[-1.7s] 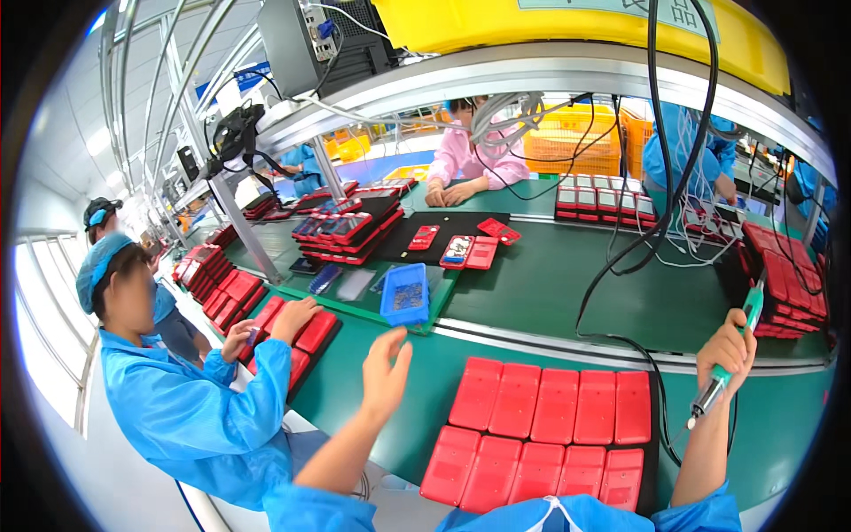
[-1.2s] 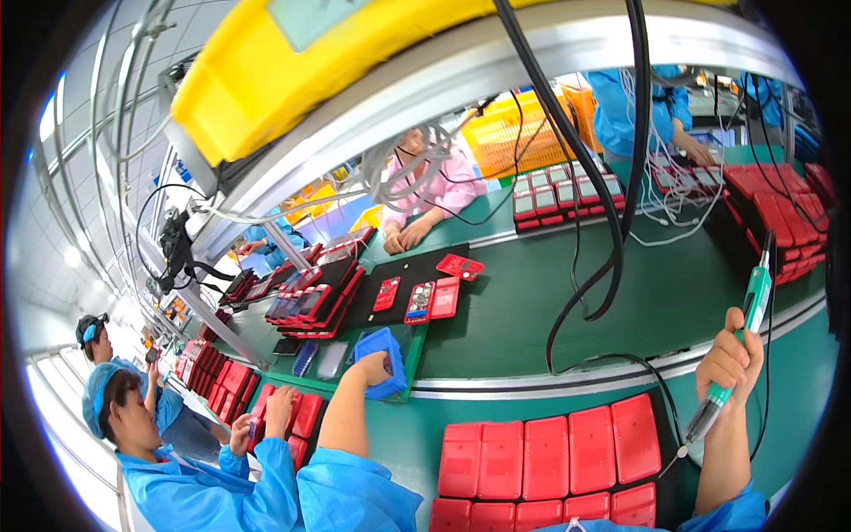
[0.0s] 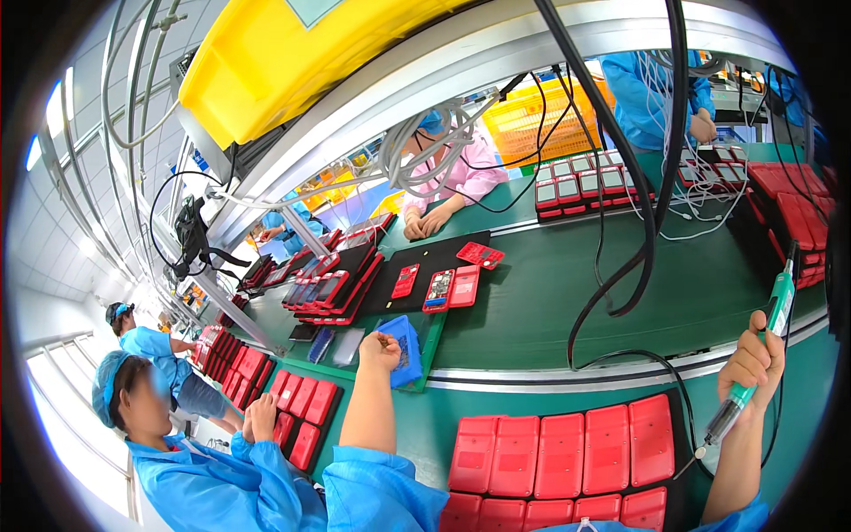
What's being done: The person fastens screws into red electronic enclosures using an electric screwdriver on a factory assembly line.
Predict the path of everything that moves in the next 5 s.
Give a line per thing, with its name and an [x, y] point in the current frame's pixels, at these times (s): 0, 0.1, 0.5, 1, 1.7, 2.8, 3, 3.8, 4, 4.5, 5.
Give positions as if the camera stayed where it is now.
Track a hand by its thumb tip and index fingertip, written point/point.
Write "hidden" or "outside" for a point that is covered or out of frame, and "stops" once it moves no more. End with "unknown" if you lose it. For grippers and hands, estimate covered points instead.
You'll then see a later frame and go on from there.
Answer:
green electric screwdriver: [759, 348] [758, 348] [759, 354] [759, 352] [733, 461] outside outside outside outside outside [684, 525]
handful of small screws: [390, 344] [390, 344] [382, 338] [375, 349] outside outside hidden hidden hidden hidden hidden
left hand: [378, 330]/[381, 334] [379, 332]/[382, 335] [373, 323]/[379, 326] [367, 328]/[374, 332] [550, 501]/[566, 501] [560, 522]/outside [562, 524]/outside [576, 527]/outside stops
right hand: [768, 330]/[762, 313] [769, 330]/[763, 312] [768, 325]/[762, 316] [767, 325]/[762, 315] [745, 437]/[742, 418] outside outside outside outside outside/[678, 531] [669, 524]/[687, 499]

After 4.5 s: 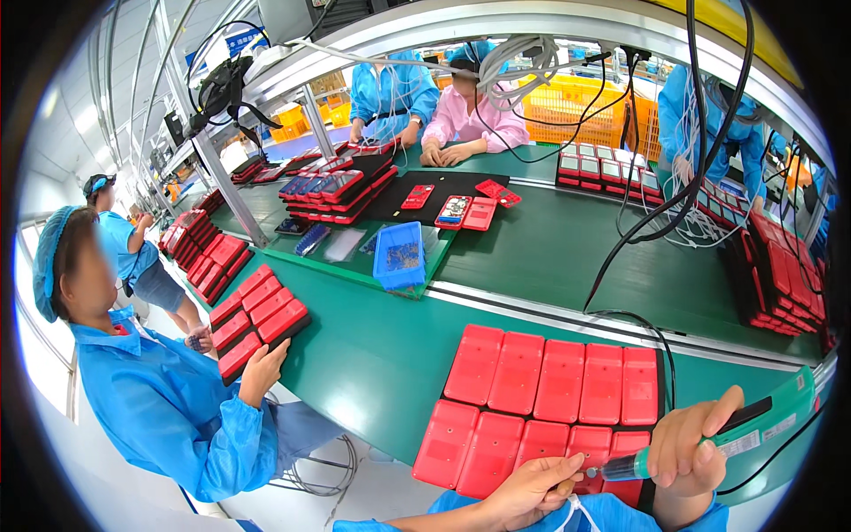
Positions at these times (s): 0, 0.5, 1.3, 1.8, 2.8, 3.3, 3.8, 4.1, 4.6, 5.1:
green electric screwdriver: [722, 442] [716, 416] [739, 439] [664, 491] [614, 490] [610, 492] [652, 486] [693, 511] [727, 499] [744, 482]
left hand: [577, 454]/[589, 475] [581, 454]/[593, 472] outside [535, 504]/[549, 527] [535, 505]/[551, 529] [533, 503]/[548, 529] [516, 519]/[530, 524] [531, 494]/[537, 510] [562, 461]/[582, 477] [574, 473]/[584, 490]
right hand: [706, 442]/[713, 420] [706, 411]/[713, 395] [744, 430]/[746, 416] [655, 506]/[682, 469] [574, 510]/[596, 482] [559, 492]/[581, 485] [580, 493]/[602, 476] [644, 524]/[671, 495] [705, 515]/[720, 485] [742, 481]/[744, 462]

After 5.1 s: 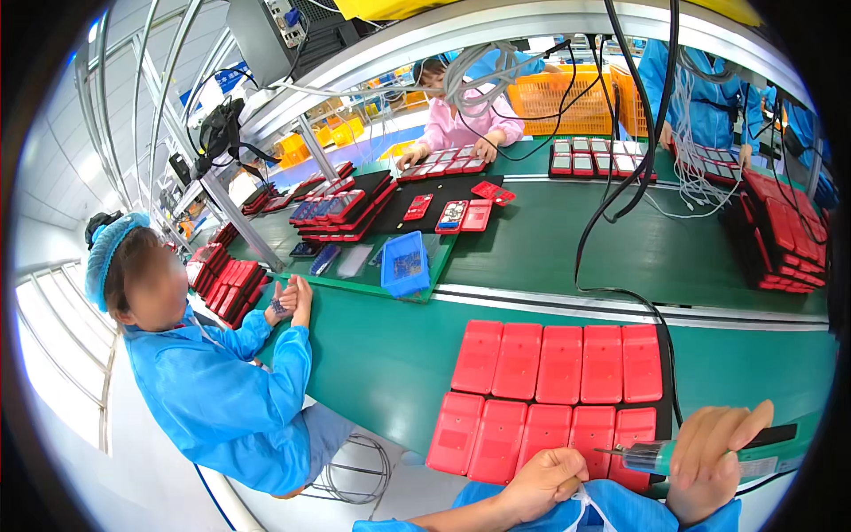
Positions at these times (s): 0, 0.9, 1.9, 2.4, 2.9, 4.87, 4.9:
green electric screwdriver: [738, 456] [735, 421] [739, 423] [740, 439] [738, 433] [740, 471] [738, 468]
left hand: [578, 454]/[590, 470] [603, 484]/[599, 483] [613, 490]/[607, 487] [602, 468]/[611, 474] [599, 448]/[611, 462] [585, 467]/[602, 480] [582, 477]/[598, 494]
right hand: [733, 454]/[738, 433] [723, 418]/[726, 405] [728, 420]/[733, 407] [726, 438]/[734, 419] [710, 448]/[728, 424] [713, 487]/[740, 453] [718, 489]/[744, 454]

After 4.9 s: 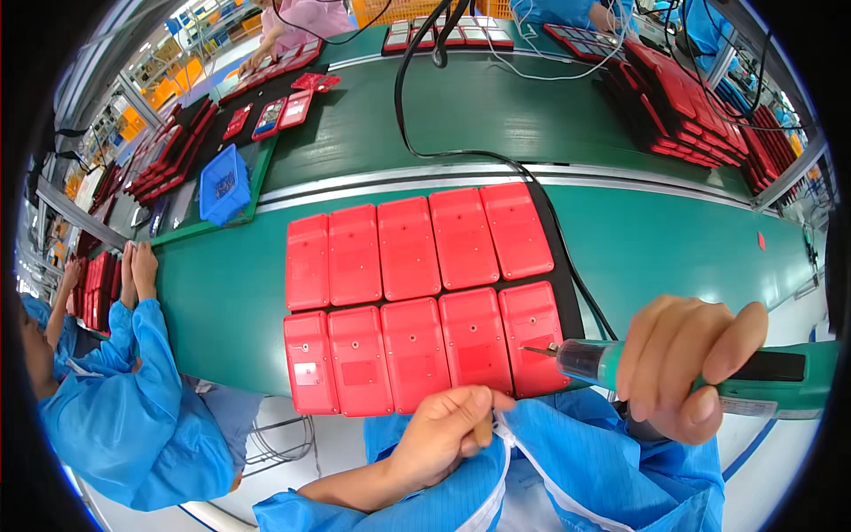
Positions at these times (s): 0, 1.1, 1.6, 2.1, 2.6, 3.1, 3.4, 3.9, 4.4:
green electric screwdriver: [718, 378] [608, 400] [590, 400] [618, 384] [727, 386] [722, 369] [723, 368] [727, 343] [726, 368]
handful of small screws: hidden [480, 432] [482, 430] [465, 451] [455, 385] hidden hidden hidden hidden
left hand: [481, 390]/[510, 405] [478, 389]/[520, 416] [480, 388]/[522, 418] [479, 417]/[511, 418] [459, 345]/[479, 368] [487, 340]/[522, 339] [478, 333]/[515, 316] [469, 316]/[466, 366] [490, 332]/[519, 337]
right hand: [696, 413]/[720, 354] [542, 432]/[571, 396] [522, 419]/[557, 402] [521, 396]/[544, 381] [706, 378]/[713, 339] [715, 368]/[709, 336] [733, 366]/[724, 336] [699, 348]/[719, 312] [719, 371]/[708, 337]

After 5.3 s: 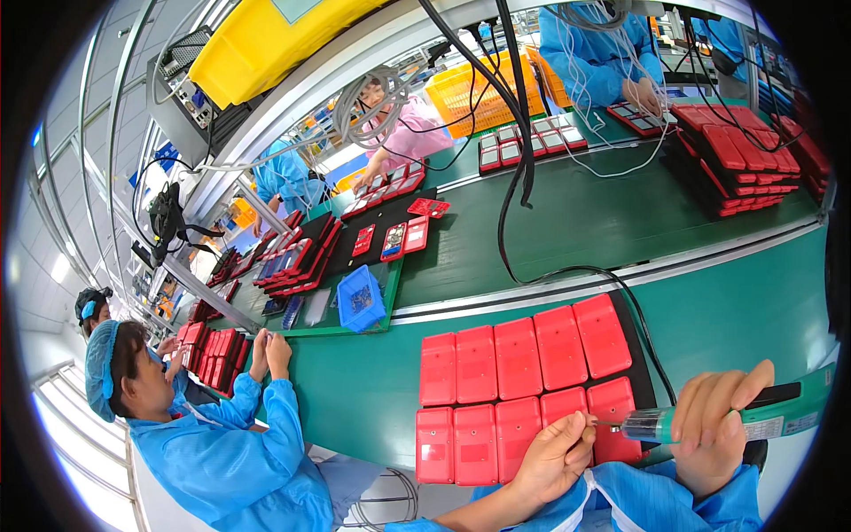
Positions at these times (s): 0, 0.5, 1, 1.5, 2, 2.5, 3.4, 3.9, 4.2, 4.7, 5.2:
green electric screwdriver: [745, 416] [732, 405] [735, 412] [728, 414] [743, 412] [743, 422] [705, 439] [688, 440] [683, 435] [680, 444] [718, 393]
left hand: [573, 416]/[593, 419] [608, 457]/[604, 455] [609, 456]/[608, 450] [614, 460]/[605, 456] [613, 459]/[609, 455] [620, 466]/[614, 463] [597, 474]/[605, 450] [598, 474]/[607, 446] [598, 474]/[607, 446] [592, 475]/[605, 446] [492, 464]/[507, 455]
right hand: [734, 415]/[742, 389] [722, 400]/[726, 380] [726, 408]/[734, 383] [712, 415]/[726, 383] [737, 403]/[741, 386] [734, 417]/[741, 393] [674, 460]/[697, 434] [661, 469]/[680, 441] [658, 467]/[675, 437] [639, 465]/[662, 447] [680, 411]/[696, 386]

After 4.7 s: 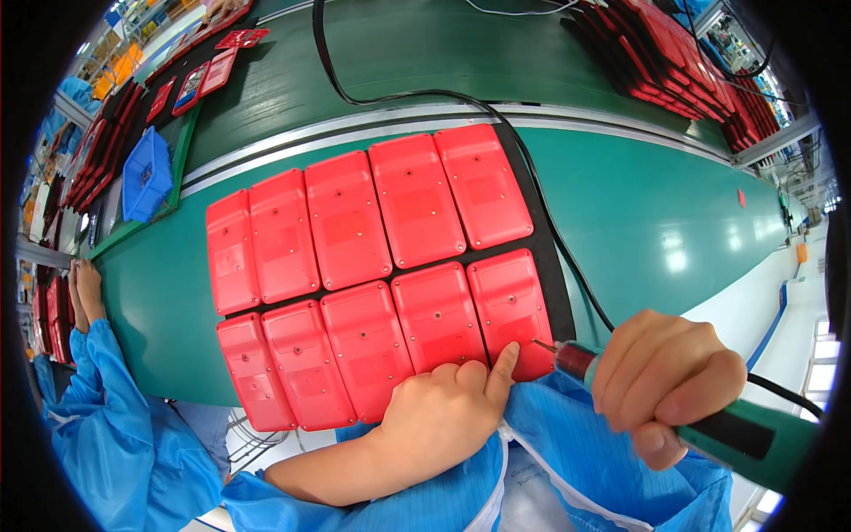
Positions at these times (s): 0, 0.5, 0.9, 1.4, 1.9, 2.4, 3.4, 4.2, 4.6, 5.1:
green electric screwdriver: [698, 410] [731, 324] [607, 236] [593, 235] [357, 215] [217, 272] [236, 91] [110, 114] [138, 61] [156, 29]
black tray of ten red enclosures: [356, 285] [356, 285] [356, 285] [350, 294] [184, 340] [146, 312] [140, 307] stops
left hand: [492, 393]/[504, 351] [343, 416]/[361, 389] [231, 407]/[252, 395] [257, 425]/[275, 406] [159, 429]/[173, 434] [133, 378]/[141, 386] [215, 286]/[234, 288] [223, 253]/[246, 244] [237, 265]/[254, 254] [244, 258]/[261, 250]
right hand: [621, 435]/[668, 411] [672, 340]/[701, 306] [592, 266]/[574, 237] [582, 254]/[570, 227] [339, 249]/[337, 217] [191, 278]/[196, 266] [210, 146]/[209, 114] [67, 173]/[135, 54] [100, 159]/[180, 38] [120, 69]/outside

